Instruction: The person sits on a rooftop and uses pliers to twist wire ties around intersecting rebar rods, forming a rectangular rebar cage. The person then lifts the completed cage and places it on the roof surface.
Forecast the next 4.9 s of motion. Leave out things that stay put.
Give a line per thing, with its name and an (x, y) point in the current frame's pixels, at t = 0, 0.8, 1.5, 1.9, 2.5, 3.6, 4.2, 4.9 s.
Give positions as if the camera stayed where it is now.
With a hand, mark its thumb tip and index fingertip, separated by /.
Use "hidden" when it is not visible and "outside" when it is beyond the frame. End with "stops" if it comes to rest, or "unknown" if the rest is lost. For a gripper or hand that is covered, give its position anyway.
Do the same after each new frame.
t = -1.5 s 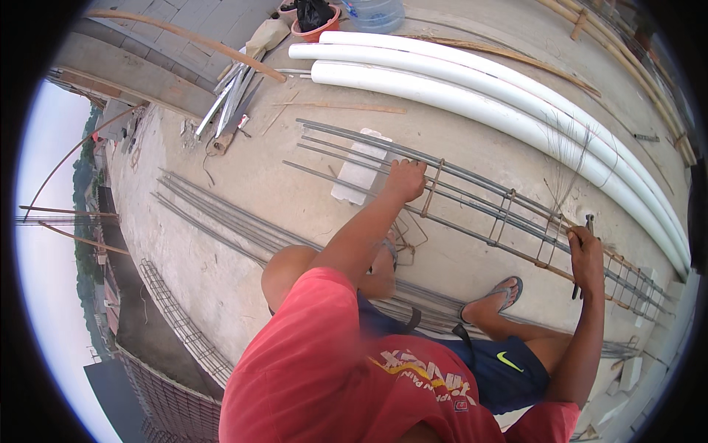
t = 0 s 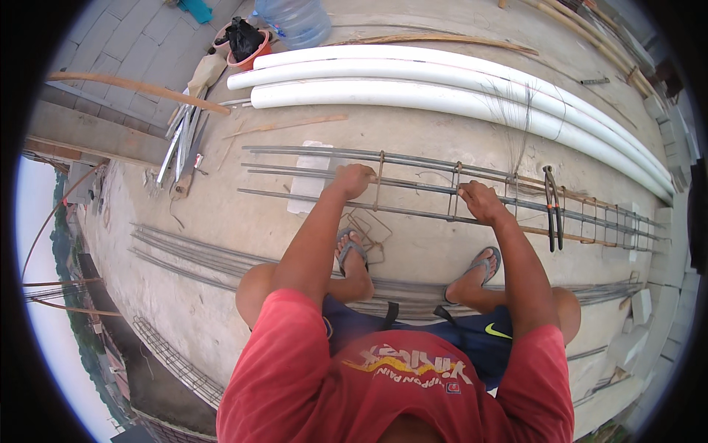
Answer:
piece of thin tie wire: hidden hidden hidden hidden (524, 185) (481, 225) (457, 223) (436, 224)
long steel rebar rod: (442, 189) (443, 190) (436, 189) (447, 192) (470, 195) stops
left hand: (374, 179)/(371, 178) (372, 190)/(369, 182) (433, 191)/(434, 183) (443, 198)/(443, 196) (448, 197)/(442, 190) (448, 196)/(436, 193) (439, 179)/(434, 190) (437, 181)/(430, 185)
right hand: (460, 191)/(461, 195) (452, 183)/(461, 192) (456, 174)/(465, 188) (460, 178)/(467, 190) (528, 180)/(518, 200) (480, 231)/(479, 228) (459, 227)/(455, 227) (435, 201)/(431, 201)

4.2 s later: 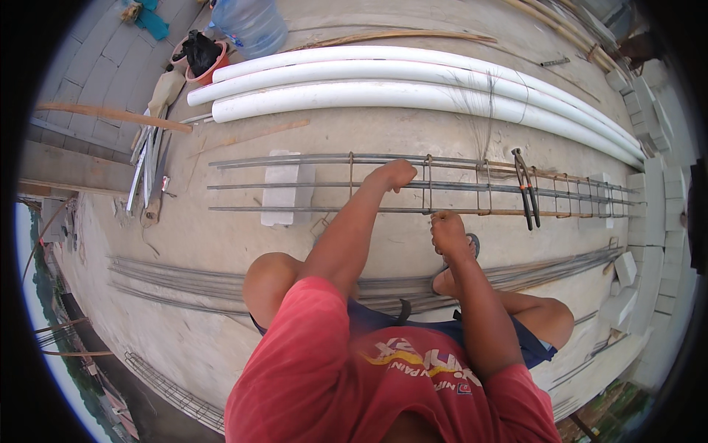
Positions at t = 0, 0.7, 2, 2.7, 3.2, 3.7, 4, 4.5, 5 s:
piece of thin tie wire: (433, 215) (411, 218) (409, 181) (401, 182) (407, 186) (410, 184) (405, 176) (407, 181) (405, 182)
left hand: (409, 174)/(405, 186) (407, 176)/(401, 181) (404, 183)/(402, 184) stops
right hand: (435, 218)/(431, 219) (408, 196)/(404, 197) (412, 178)/(415, 176) (404, 179)/(408, 181) (419, 190)/(421, 188) (424, 190)/(426, 191) (405, 168)/(409, 171) (528, 199)/(545, 185) (531, 197)/(532, 199)

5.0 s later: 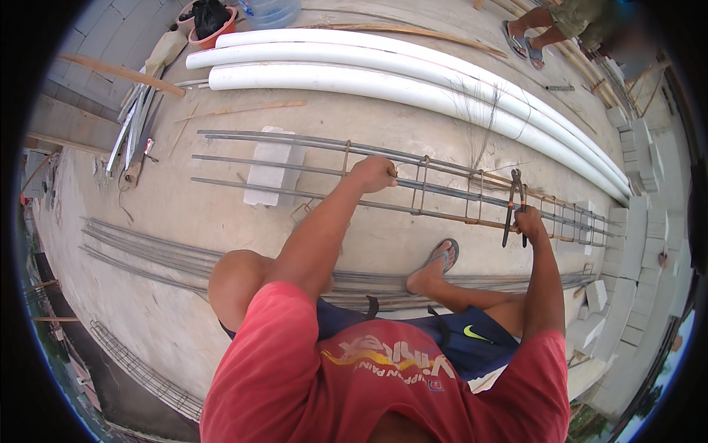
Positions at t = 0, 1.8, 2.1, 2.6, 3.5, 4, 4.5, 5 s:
pliers with black and orange handles: (515, 206) (411, 174) (413, 175) (431, 178) (437, 176) (425, 168) (417, 156) (418, 155)
left hand: (394, 184)/(390, 177) (396, 188)/(394, 178) (396, 190)/(395, 177) (440, 181)/(435, 156) (451, 178)/(444, 162) (450, 167)/(437, 147) (446, 168)/(432, 139) (440, 163)/(430, 139)
right hand: (517, 212)/(517, 214) (454, 187)/(450, 178) (458, 190)/(456, 183) (456, 190)/(451, 181) (464, 179)/(465, 171) (447, 172)/(457, 167) (446, 153)/(448, 149) (435, 141)/(435, 133)

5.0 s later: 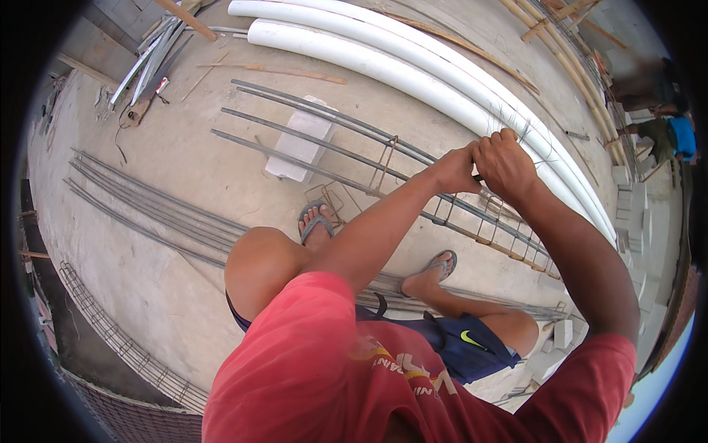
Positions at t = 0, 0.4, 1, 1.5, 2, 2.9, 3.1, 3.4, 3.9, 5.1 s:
pliers with black and orange handles: (476, 173) (482, 179) (479, 175) (485, 173) (462, 208) (424, 184) stops
piece of thin tie wire: hidden hidden hidden (454, 127) (484, 199) (499, 199) (510, 208) (511, 223) (515, 236) (507, 243)
left hand: (480, 182)/(476, 157) (487, 190)/(481, 164) (481, 196)/(478, 166) (465, 118)/(427, 110) (483, 192)/(473, 189) (483, 183)/(465, 165) (506, 216)/(493, 208) (504, 226)/(493, 218) (509, 233)/(503, 224) (504, 216)/(499, 198)
right hand: (487, 163)/(489, 156) (498, 180)/(502, 172) (491, 197)/(496, 173) (486, 203)/(486, 187) (484, 212)/(480, 193) (513, 214)/(503, 212) (518, 213)/(507, 210) (519, 226)/(513, 223) (519, 246)/(513, 239) (513, 254)/(509, 248)

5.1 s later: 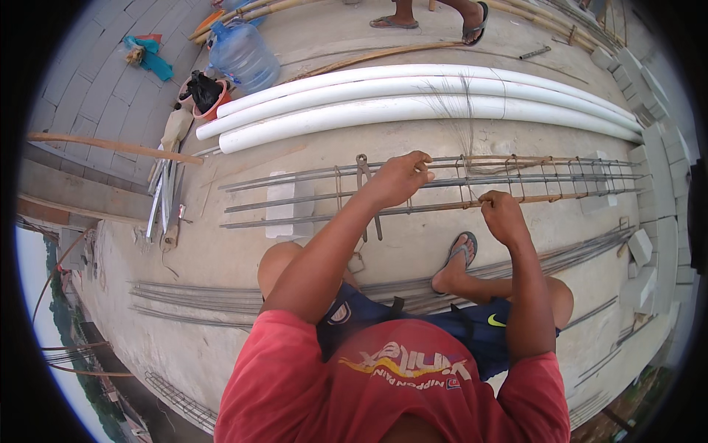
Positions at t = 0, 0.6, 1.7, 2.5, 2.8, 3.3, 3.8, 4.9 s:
pliers with black and orange handles: (367, 194) (367, 194) (367, 194) (367, 194) (367, 194) (367, 194) (371, 186) (490, 176)
piece of thin tie wire: (473, 195) (456, 187) (461, 186) (463, 185) (460, 183) (461, 182) (461, 182) (463, 188)
left hand: (433, 173)/(428, 162) (448, 181)/(438, 186) (456, 187)/(455, 184) (459, 187)/(457, 186) (456, 187)/(455, 186) (414, 175)/(406, 160) (385, 175)/(371, 175) (460, 191)/(459, 190)
right hand: (485, 201)/(483, 199) (460, 198)/(458, 202) (470, 194)/(471, 198) (473, 185)/(477, 188) (463, 177)/(465, 180) (454, 236)/(453, 221) (424, 256)/(432, 234) (523, 184)/(507, 162)

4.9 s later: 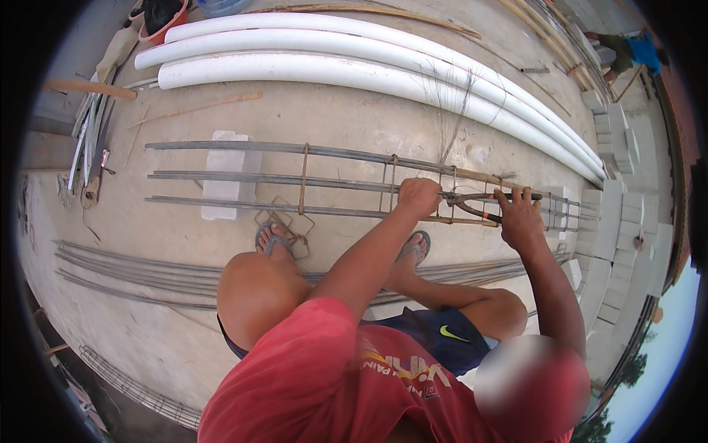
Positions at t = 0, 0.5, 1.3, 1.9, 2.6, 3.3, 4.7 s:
pliers with black and orange handles: (482, 204) (481, 197) (484, 189) (491, 189) (482, 172) (482, 179) (441, 191)
piece of thin tie wire: (441, 196) (443, 194) hidden hidden hidden hidden (509, 202)
left hand: (438, 199)/(435, 197) (437, 200)/(433, 200) (496, 198)/(490, 173) (502, 192)/(490, 171) (491, 186)/(485, 161) (483, 190)/(476, 162) (449, 168)/(442, 148)
right hand: (510, 220)/(501, 192) (508, 204)/(500, 186) (500, 199)/(499, 165) (501, 180)/(501, 165) (484, 158)/(487, 152) (506, 184)/(506, 176) (509, 204)/(506, 197)

